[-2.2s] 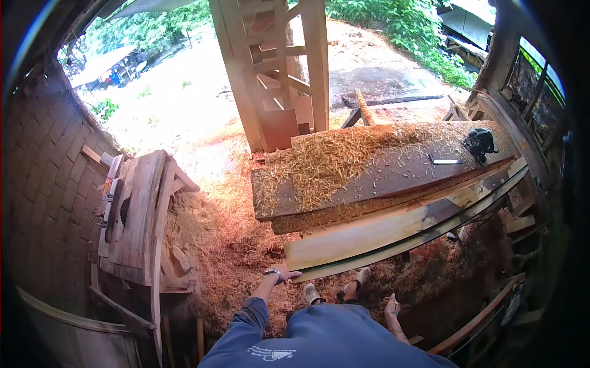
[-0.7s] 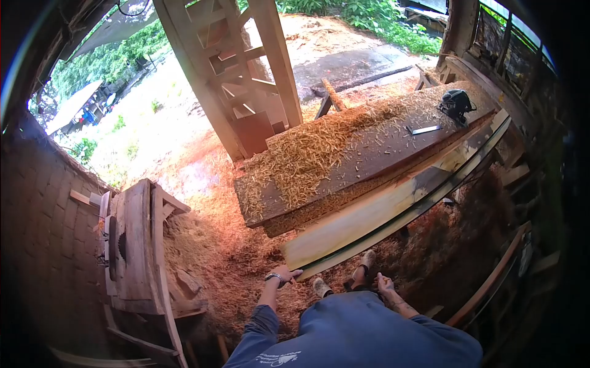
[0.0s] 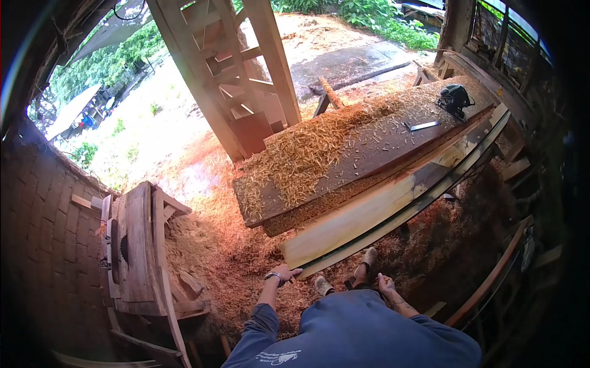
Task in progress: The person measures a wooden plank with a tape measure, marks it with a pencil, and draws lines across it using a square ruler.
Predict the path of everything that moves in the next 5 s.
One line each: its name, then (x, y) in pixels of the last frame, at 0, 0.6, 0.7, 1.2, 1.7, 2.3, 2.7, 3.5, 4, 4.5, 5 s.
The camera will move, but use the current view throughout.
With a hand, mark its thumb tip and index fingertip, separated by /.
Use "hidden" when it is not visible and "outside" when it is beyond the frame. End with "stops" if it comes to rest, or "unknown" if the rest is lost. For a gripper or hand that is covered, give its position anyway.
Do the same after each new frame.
green tape measure: (419, 204) (419, 205) (420, 205) (419, 205) (418, 206) (418, 205) (412, 204) (409, 208) (408, 217) (399, 246) (416, 240)
yellow pencil: hidden hidden hidden hidden hidden hidden hidden hidden (417, 288) (423, 242) (445, 225)
left hand: (303, 271)/(293, 275) (302, 271)/(293, 276) (302, 271)/(293, 276) (303, 271)/(291, 277) (302, 271)/(292, 276) (302, 270)/(292, 273) (305, 266)/(292, 273) (303, 270)/(296, 275) (328, 271)/(321, 271) (351, 280)/(348, 285) (368, 275)/(366, 282)
right hand: (378, 274)/(376, 280) (377, 273)/(374, 280) (377, 273)/(374, 280) (376, 272)/(374, 280) (375, 272)/(373, 280) (378, 272)/(374, 280) (401, 278)/(395, 288) (418, 264)/(412, 272) (414, 279)/(407, 287) (424, 232)/(412, 230) (437, 219)/(432, 218)

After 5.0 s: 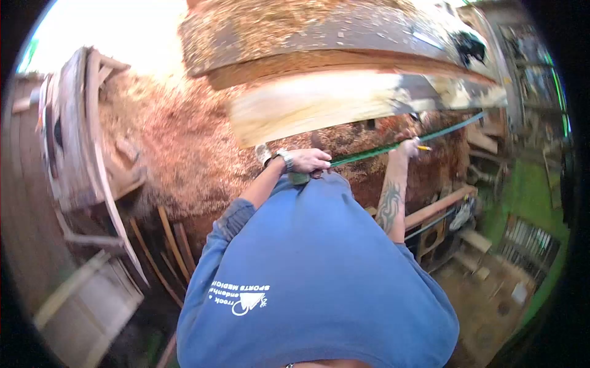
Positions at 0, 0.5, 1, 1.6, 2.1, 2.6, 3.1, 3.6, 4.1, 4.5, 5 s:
green tape measure: (392, 147) (425, 142) (437, 136) (451, 137) (449, 127) (449, 118) (460, 107) (445, 96) (422, 76) (400, 56) (365, 56)
yellow pencil: (422, 148) (426, 146) (427, 142) (448, 146) (439, 141) (399, 140) (403, 137) (382, 137) (385, 146) (392, 150) (385, 134)
left hand: (330, 166)/(325, 173) (360, 165)/(355, 170) (357, 159)/(350, 166) (371, 151)/(364, 158) (360, 148)/(351, 157) (350, 147)/(342, 158) (335, 149)/(330, 160) (344, 147)/(337, 160) (348, 140)/(348, 150) (355, 139)/(354, 153) (375, 130)/(380, 140)
right hand: (417, 137)/(412, 132) (423, 140)/(419, 134) (426, 136)/(419, 133) (447, 141)/(441, 137) (441, 134)/(432, 125) (405, 131)/(393, 131) (409, 127)/(395, 125) (380, 127)/(367, 126) (384, 142)/(376, 140) (391, 144)/(380, 143) (382, 141)/(384, 137)

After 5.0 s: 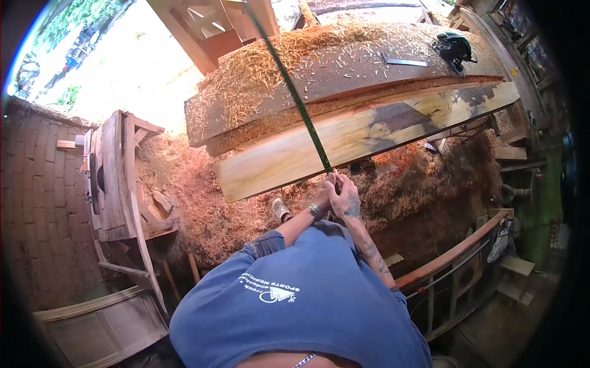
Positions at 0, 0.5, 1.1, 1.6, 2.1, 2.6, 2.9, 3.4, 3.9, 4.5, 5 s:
green tape measure: (301, 106) (296, 143) (321, 130) (336, 156) (357, 147) (411, 125) (423, 119) (426, 124) (433, 123) stops
yellow pencil: (336, 175) (369, 165) (400, 156) (422, 124) (430, 111) (453, 105) (454, 105) (460, 105) (467, 104) (465, 102) (470, 97)
left hand: (330, 173)/(339, 182) (335, 168)/(348, 174) (333, 136)/(343, 138) (323, 155)/(330, 153) (338, 151)/(346, 149) (398, 133)/(407, 143) (455, 115)/(452, 114) (458, 129)/(456, 117) (458, 128)/(455, 120) (465, 127)/(464, 120) (465, 128)/(464, 121)
right hand: (330, 183)/(340, 178) (356, 184)/(361, 188) (402, 161)/(402, 163) (425, 127)/(426, 124) (433, 113)/(435, 113) (457, 104)/(454, 104) (459, 105)/(455, 103) (464, 107)/(461, 103) (470, 105)/(468, 103) (468, 105)/(466, 101) (469, 95)/(468, 96)

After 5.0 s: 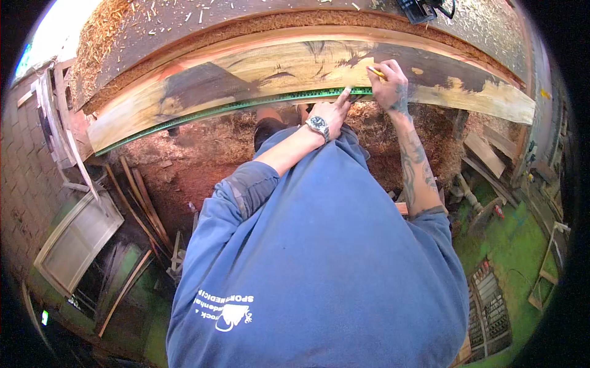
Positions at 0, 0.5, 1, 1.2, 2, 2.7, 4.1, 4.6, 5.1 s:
green tape measure: (249, 103) (248, 103) (236, 110) (240, 109) (205, 117) (196, 118) (201, 123) (223, 116) (238, 112)
yellow pencil: (377, 73) (357, 76) (358, 85) (353, 88) (350, 91) (369, 110) (371, 105) stops
left hand: (334, 122)/(344, 105) (336, 125)/(347, 108) (339, 132)/(348, 114) (338, 132)/(343, 117) (338, 133)/(336, 123) (344, 120)/(348, 109) (184, 119)/(192, 123) (252, 114)/(261, 125) (333, 132)/(340, 116)
right hand: (372, 69)/(374, 68) (351, 65)/(339, 70) (343, 86)/(344, 86) (342, 89)/(342, 88) (335, 90)/(336, 86) (356, 96)/(358, 91) (361, 100)/(366, 98) stops

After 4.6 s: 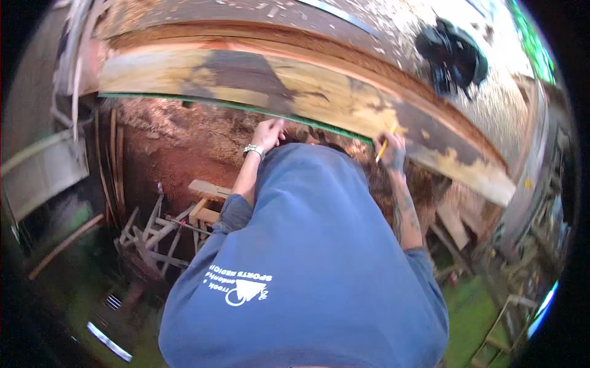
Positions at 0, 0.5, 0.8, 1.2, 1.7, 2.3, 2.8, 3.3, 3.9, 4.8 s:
green tape measure: (254, 109) (270, 111) (280, 113) (280, 114) (277, 113) stops
yellow pencil: (384, 145) (383, 147) (383, 147) (390, 145) (380, 140) (380, 140) (380, 140) (381, 140) (380, 141) (395, 138)
left hand: (280, 118)/(282, 131) (344, 160)/(354, 149) (344, 163)/(355, 152) stops
right hand: (376, 141)/(382, 141) (378, 141)/(383, 140) (380, 139)/(383, 138) (380, 131)/(380, 127) (373, 137)/(374, 133) (372, 137)/(373, 133) (371, 138)/(373, 134) (371, 138)/(374, 134) (372, 137)/(374, 133) (384, 127)/(383, 126)

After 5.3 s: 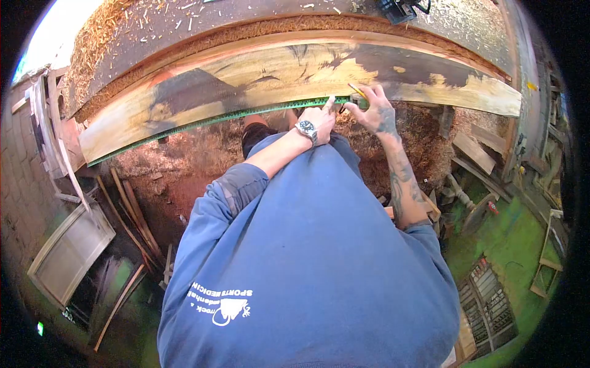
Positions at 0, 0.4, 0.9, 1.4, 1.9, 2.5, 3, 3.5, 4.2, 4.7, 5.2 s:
green tape measure: (230, 115) (230, 115) (226, 116) (174, 138) (165, 97) (146, 45) (157, 25) stops
yellow pencil: (358, 91) (361, 89) (358, 88) (337, 95) (252, 68) (156, 32) outside (184, 8) (310, 134) (326, 117) (330, 109)
metal square ruler: hidden outside outside outside outside outside outside outside (287, 78) (320, 78) (316, 65)
left hand: (324, 128)/(326, 119) (280, 98)/(273, 88) (175, 119)/(188, 126) (135, 146)/(143, 142) (135, 100)/(145, 93) (139, 44)/(157, 40) (133, 82)/(136, 76) (151, 61)/(152, 45) (275, 116)/(280, 122) (303, 129)/(311, 110) (308, 116)/(326, 88)
right hand: (353, 100)/(362, 86) (354, 100)/(363, 90) (353, 98)/(364, 90) (328, 100)/(340, 94) (239, 78)/(257, 70) (141, 45)/(162, 37) (171, 1)/outside (191, 19)/(195, 11) (294, 134)/(304, 129) (313, 118)/(313, 115) (317, 107)/(316, 108)

